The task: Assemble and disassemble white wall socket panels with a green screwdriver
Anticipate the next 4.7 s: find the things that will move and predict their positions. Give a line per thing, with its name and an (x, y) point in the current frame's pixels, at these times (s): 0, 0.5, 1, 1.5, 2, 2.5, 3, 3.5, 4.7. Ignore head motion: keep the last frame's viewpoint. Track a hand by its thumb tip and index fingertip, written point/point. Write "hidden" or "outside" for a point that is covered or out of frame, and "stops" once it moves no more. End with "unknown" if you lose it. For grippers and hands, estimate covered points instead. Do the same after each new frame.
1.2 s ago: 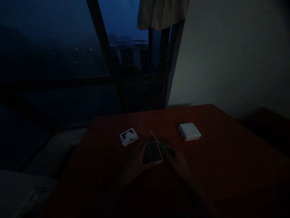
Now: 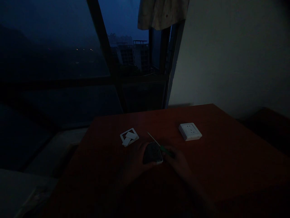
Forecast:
left hand: (156, 164)/(152, 144) (155, 164)/(151, 144) (155, 165)/(151, 145) (154, 165)/(151, 145) (153, 166)/(149, 146) (149, 163)/(145, 143) (106, 162)/(108, 157) (119, 156)/(124, 154) (151, 147)/(155, 146)

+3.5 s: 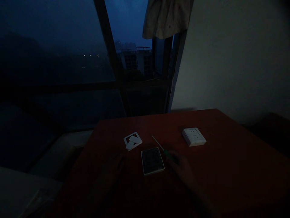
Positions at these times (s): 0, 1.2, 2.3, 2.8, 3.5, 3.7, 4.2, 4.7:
green screwdriver: (166, 153) (167, 153) (166, 153) (167, 152) (184, 140) (179, 144) (176, 147) (175, 149)
left hand: (123, 160)/(127, 158) (154, 152)/(158, 151) (160, 158)/(161, 158) (155, 162)/(156, 149) (155, 173)/(151, 151) stops
right hand: (167, 157)/(165, 153) (168, 158)/(164, 153) (168, 158)/(164, 153) (168, 157)/(165, 153) (189, 141)/(187, 132) (181, 140)/(182, 137) (176, 142)/(177, 142) (175, 144)/(177, 142)

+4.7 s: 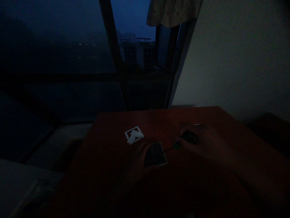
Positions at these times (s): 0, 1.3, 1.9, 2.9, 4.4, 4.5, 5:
green screwdriver: (179, 144) (171, 136) (169, 141) (166, 140) (167, 140) (167, 138) (165, 141)
right hand: (180, 139)/(181, 137) (168, 126)/(171, 126) (171, 139)/(171, 139) (163, 132)/(167, 131) (168, 131)/(170, 127) (169, 136)/(167, 131) (165, 133)/(166, 130)

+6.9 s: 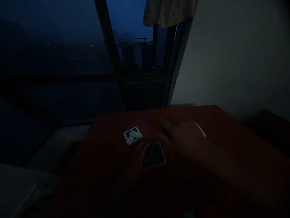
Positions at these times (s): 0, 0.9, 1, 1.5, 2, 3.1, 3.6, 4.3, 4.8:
green screwdriver: (163, 142) (163, 138) (162, 139) (162, 140) (163, 140) (163, 139) (164, 138) (172, 133) (167, 137)
left hand: (156, 166)/(153, 144) (156, 167)/(152, 145) (156, 167)/(152, 145) (157, 166)/(152, 145) (156, 166)/(152, 145) (157, 166)/(152, 145) (157, 166)/(152, 145) (156, 168)/(152, 144) (124, 155)/(127, 153)
right hand: (161, 133)/(162, 129) (164, 135)/(156, 123) (164, 136)/(155, 123) (163, 136)/(157, 125) (162, 134)/(160, 126) (160, 133)/(161, 123) (164, 133)/(162, 122) (180, 125)/(183, 124) (173, 141)/(172, 138)

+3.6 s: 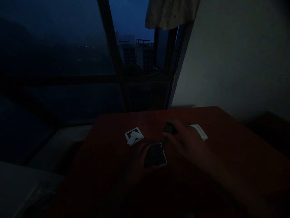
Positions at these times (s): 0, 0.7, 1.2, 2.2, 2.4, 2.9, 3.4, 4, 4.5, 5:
green screwdriver: (165, 139) (173, 133) (168, 137) (167, 139) stops
left hand: (158, 167)/(154, 145) (157, 169)/(153, 145) (125, 156)/(128, 153) (144, 154)/(149, 154) (144, 155)/(146, 154) (145, 155)/(149, 155) stops
right hand: (165, 134)/(163, 122) (181, 126)/(184, 125) (174, 142)/(173, 139) (173, 143)/(171, 140) stops

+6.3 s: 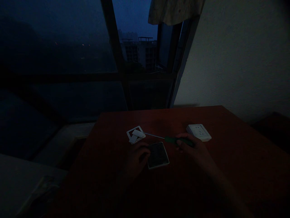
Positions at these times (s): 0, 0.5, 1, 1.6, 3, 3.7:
green screwdriver: (170, 140) (174, 138) (172, 148) (171, 151) (152, 139) (150, 143)
left hand: (148, 154)/(151, 155) (146, 155)/(149, 152) (147, 155)/(150, 151) (146, 154)/(149, 150) (147, 155)/(151, 150) (145, 152)/(149, 147)
right hand: (177, 141)/(176, 138) (182, 137)/(182, 134) (177, 145)/(177, 144) (176, 148)/(175, 145) (146, 127)/(151, 127) (145, 135)/(150, 135)

